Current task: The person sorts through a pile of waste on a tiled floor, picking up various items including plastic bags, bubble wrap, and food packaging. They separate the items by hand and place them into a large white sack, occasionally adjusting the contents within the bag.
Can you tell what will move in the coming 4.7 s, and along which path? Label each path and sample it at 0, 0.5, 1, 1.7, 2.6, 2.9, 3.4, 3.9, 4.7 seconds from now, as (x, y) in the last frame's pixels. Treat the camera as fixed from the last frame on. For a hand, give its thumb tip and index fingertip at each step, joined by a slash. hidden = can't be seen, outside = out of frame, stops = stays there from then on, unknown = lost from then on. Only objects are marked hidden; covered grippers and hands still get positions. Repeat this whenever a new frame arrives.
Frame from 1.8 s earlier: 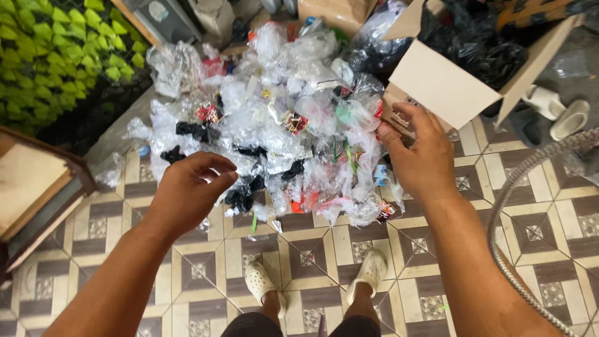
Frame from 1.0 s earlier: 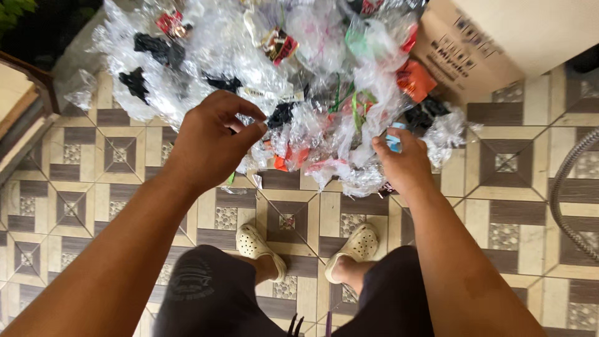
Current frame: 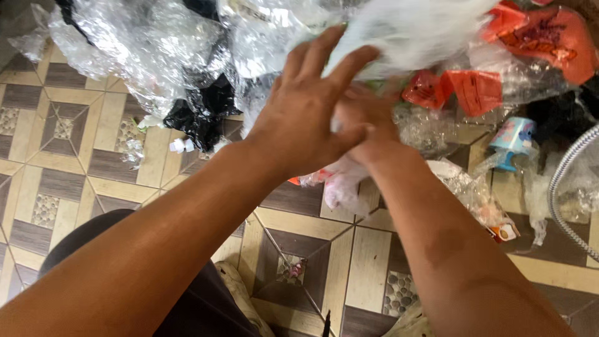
orange bag in clear wrapper: (510, 61) (510, 61) (510, 61) (536, 43) (340, 88) (339, 87) (321, 48) outside hidden
bunch of crumpled clear plastic: (374, 42) (269, 91) (249, 60) (314, 64) (289, 66) (255, 55) outside hidden hidden
white plastic bag with red print: (337, 183) (270, 207) stops
crumpled bubble wrap: (459, 192) (459, 192) (360, 155) (369, 187) stops
left hand: (364, 133)/(377, 55) (256, 148)/(255, 119) (260, 113)/(241, 96) (300, 81)/(317, 26) (288, 92)/(283, 0) (250, 71)/(226, 10) (177, 60)/outside unknown
right hand: (328, 115)/(323, 86) (407, 160)/(459, 123) (376, 120)/(392, 75) (535, 35)/(551, 43) (354, 67)/(343, 58) (354, 34)/(356, 7) outside outside unknown

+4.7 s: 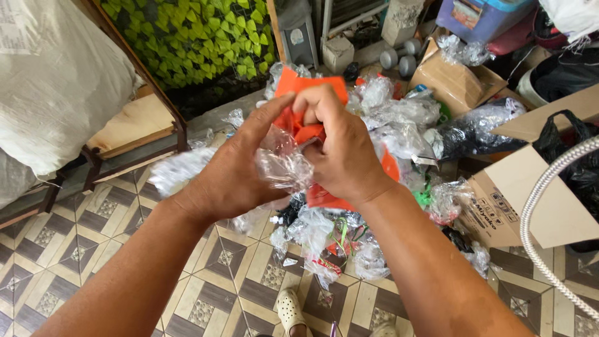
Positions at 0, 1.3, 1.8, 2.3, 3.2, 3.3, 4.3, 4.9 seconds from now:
orange bag in clear wrapper: (314, 117) (224, 65) (151, 242) outside outside outside outside outside
bunch of crumpled clear plastic: (281, 164) (170, 199) outside outside outside outside outside outside
left hand: (294, 192)/(286, 89) (175, 198)/(140, 145) outside outside outside outside outside outside
right hand: (307, 138)/(302, 100) (208, 49)/outside (111, 252)/(76, 202) outside outside outside outside outside

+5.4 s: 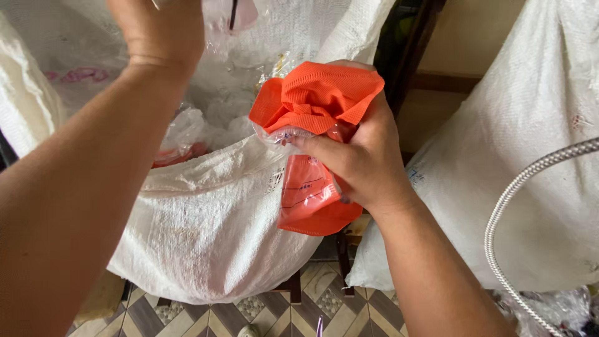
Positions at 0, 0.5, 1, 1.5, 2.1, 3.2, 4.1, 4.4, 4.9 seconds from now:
orange bag in clear wrapper: (316, 140) (282, 95) (282, 61) (282, 37) (280, 132) (197, 101) hidden hidden hidden
bunch of crumpled clear plastic: (229, 23) (230, 57) (231, 87) (232, 115) (207, 113) (207, 113) hidden hidden hidden
large white woven sack: (211, 197) (211, 197) (211, 197) (211, 197) (233, 206) (217, 205) (217, 205) hidden hidden
left hand: outside (271, 150)/(275, 131) (276, 153)/(279, 145) (242, 143)/(251, 147) (174, 189)/(162, 194) (178, 128)/(164, 100) (554, 311)/(557, 294) outside outside
right hand: (293, 139)/(304, 90) (263, 95)/(285, 35) unknown

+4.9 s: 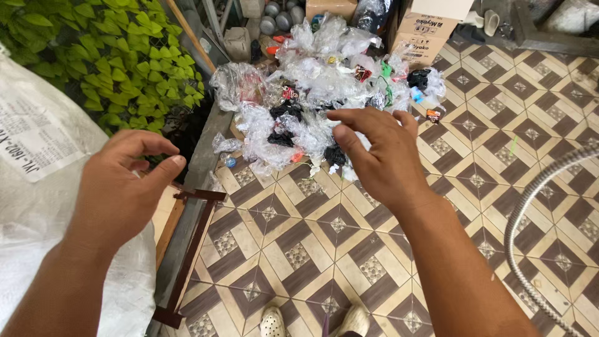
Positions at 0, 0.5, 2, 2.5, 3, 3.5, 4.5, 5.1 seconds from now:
orange and brown coffee sachet: (433, 115) (433, 115) (433, 115) (433, 115) (433, 115) (433, 115) (433, 115) (427, 187)
left hand: (180, 162)/(175, 154) (262, 125)/(255, 120) (365, 36)/(359, 38) (433, 27)/(425, 29) (426, 23)/(418, 26) (447, 10)/(439, 13) (455, 73)/(448, 73) (417, 134)/(412, 133)
right hand: (336, 129)/(329, 119) (407, 100)/(397, 94) (483, 17)/(477, 16) outside outside outside (466, 105)/(457, 101) (436, 177)/(419, 173)

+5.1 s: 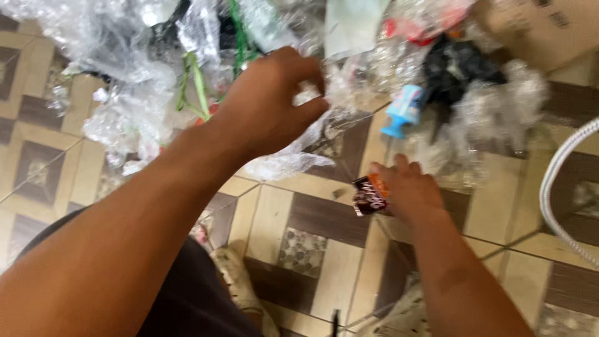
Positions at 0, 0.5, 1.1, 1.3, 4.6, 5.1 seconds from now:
orange and brown coffee sachet: (371, 194) (393, 123) (327, 61) (329, 54) (341, 32) (266, 57)
crumpled black plastic bag: (456, 67) (456, 67) (484, 59) (450, 89) hidden (203, 35)
small blue plastic cup: (403, 109) (403, 109) (403, 109) (406, 127) (362, 180) (362, 180)
clear plastic bunch with red-and-white header: (491, 117) (491, 117) (491, 117) (491, 117) (428, 102) (372, 56)
left hand: (328, 101)/(321, 89) (347, 106)/(332, 60) (317, 62)/(316, 40) (321, 60)/(316, 43) outside (248, 27)/(235, 30)
right hand: (392, 193)/(374, 165) (376, 132)/(396, 114) (429, 119)/(481, 62) (418, 139)/(438, 104) (442, 127)/(451, 101) (397, 68)/(396, 34)

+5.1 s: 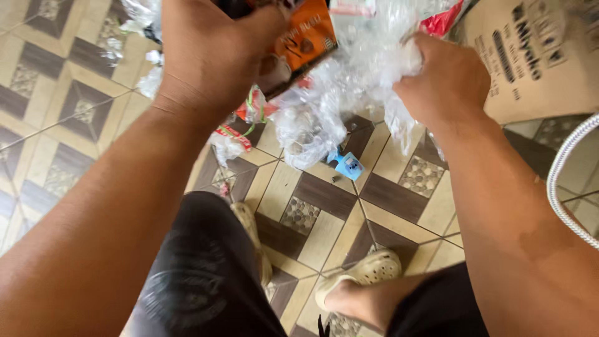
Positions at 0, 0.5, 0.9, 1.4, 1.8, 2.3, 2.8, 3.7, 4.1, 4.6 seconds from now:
orange and brown coffee sachet: (295, 42) outside outside outside outside outside outside outside outside outside
crumpled black plastic bag: (234, 7) hidden hidden hidden outside outside outside outside outside hidden
clear plastic bunch with red-and-white header: (384, 66) outside hidden hidden hidden outside outside outside outside outside
left hand: (283, 13)/(271, 13) outside unknown
right hand: (403, 81)/(409, 50) outside unknown

